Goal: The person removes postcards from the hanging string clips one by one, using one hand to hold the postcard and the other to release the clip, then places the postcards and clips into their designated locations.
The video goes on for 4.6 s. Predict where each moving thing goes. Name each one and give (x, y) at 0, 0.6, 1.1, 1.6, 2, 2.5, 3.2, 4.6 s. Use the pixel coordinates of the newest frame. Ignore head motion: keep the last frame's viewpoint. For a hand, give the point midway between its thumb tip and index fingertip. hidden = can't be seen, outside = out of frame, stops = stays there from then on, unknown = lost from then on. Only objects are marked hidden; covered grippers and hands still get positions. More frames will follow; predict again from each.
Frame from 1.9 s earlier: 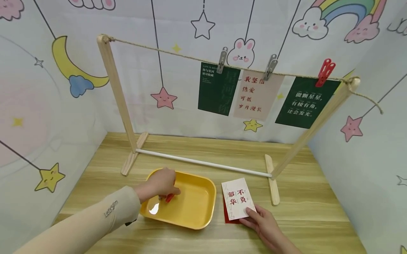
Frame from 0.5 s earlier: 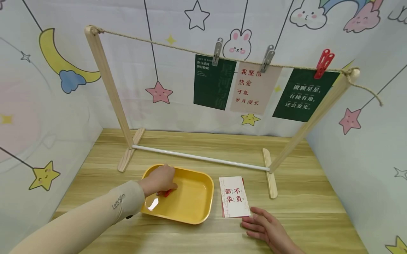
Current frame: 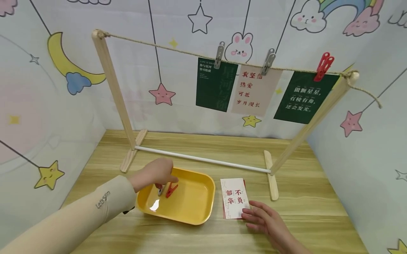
left hand: (169, 180) (178, 154) (190, 129) (202, 101) (204, 84) (212, 64) (218, 40) (221, 50)
right hand: (246, 202) (239, 186) (232, 170) (221, 151) (213, 133) (211, 121) (209, 114) (208, 108)

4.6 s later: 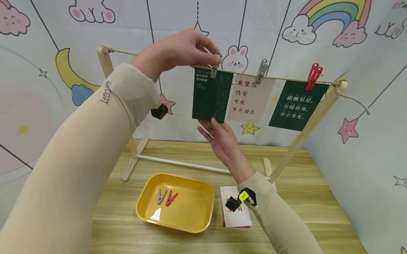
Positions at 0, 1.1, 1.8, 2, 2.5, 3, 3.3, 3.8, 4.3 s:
green postcard with small white text: (212, 95) (211, 96) (214, 101) (215, 104) (216, 109) (216, 120) (217, 129) (218, 141) (222, 152)
gray clothespin: (215, 66) (215, 64) (219, 54) (221, 57) (221, 61) (213, 76) (205, 88) (196, 106) (191, 132)
left hand: (216, 61) (217, 58) (221, 48) (224, 51) (225, 56) (217, 73) (208, 86) (199, 106) (193, 131)
right hand: (206, 115) (206, 118) (209, 122) (210, 124) (211, 129) (211, 140) (212, 148) (214, 160) (219, 171)

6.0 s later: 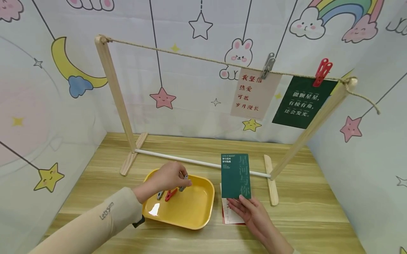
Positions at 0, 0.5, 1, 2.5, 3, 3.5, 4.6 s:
green postcard with small white text: (235, 176) (235, 184) (235, 195) (233, 201) stops
gray clothespin: (184, 183) (181, 193) (180, 198) stops
left hand: (186, 181) (183, 190) (182, 193) (181, 193) (180, 186) (192, 162) (235, 105)
right hand: (232, 192) (232, 200) (235, 207) (237, 216) (236, 218) (233, 205) (232, 168)

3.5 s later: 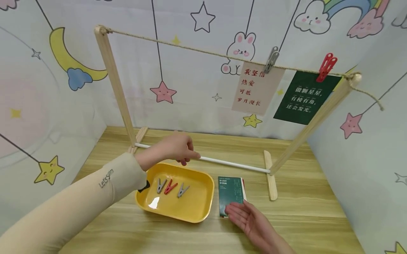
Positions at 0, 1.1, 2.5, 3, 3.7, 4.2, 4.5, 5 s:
left hand: (192, 157) (238, 100) (269, 54) (274, 57) (274, 59) (274, 60) (276, 56) (279, 48)
right hand: (233, 200) (232, 164) (237, 117) (240, 110) (242, 108) (242, 110) (241, 111) (241, 114)

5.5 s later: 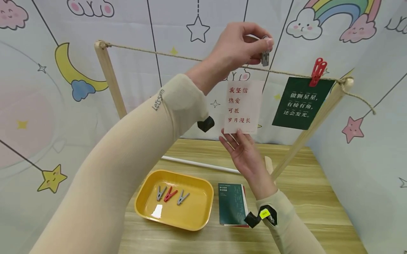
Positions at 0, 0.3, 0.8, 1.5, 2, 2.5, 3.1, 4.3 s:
pale pink postcard with red text: (242, 107) (242, 110) (242, 118) (243, 133) (243, 148) (244, 158) (243, 174) (239, 196)
gray clothespin: (265, 53) (264, 52) (248, 64) (222, 88) (211, 110) (200, 135) (195, 158) (190, 192)
left hand: (267, 47) (266, 44) (251, 58) (225, 83) (215, 105) (204, 132) (198, 156) (193, 189)
right hand: (232, 126) (232, 129) (232, 135) (234, 149) (235, 164) (237, 176) (236, 190) (234, 209)

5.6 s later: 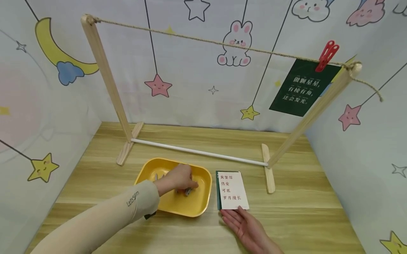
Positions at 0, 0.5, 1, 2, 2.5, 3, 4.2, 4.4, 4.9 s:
left hand: (189, 186) (190, 186) (189, 182) (207, 144) (218, 131) (229, 119) (269, 66) (277, 56) (298, 36)
right hand: (230, 204) (227, 207) (226, 206) (232, 174) (235, 160) (239, 150) (261, 124) (263, 122) (267, 118)

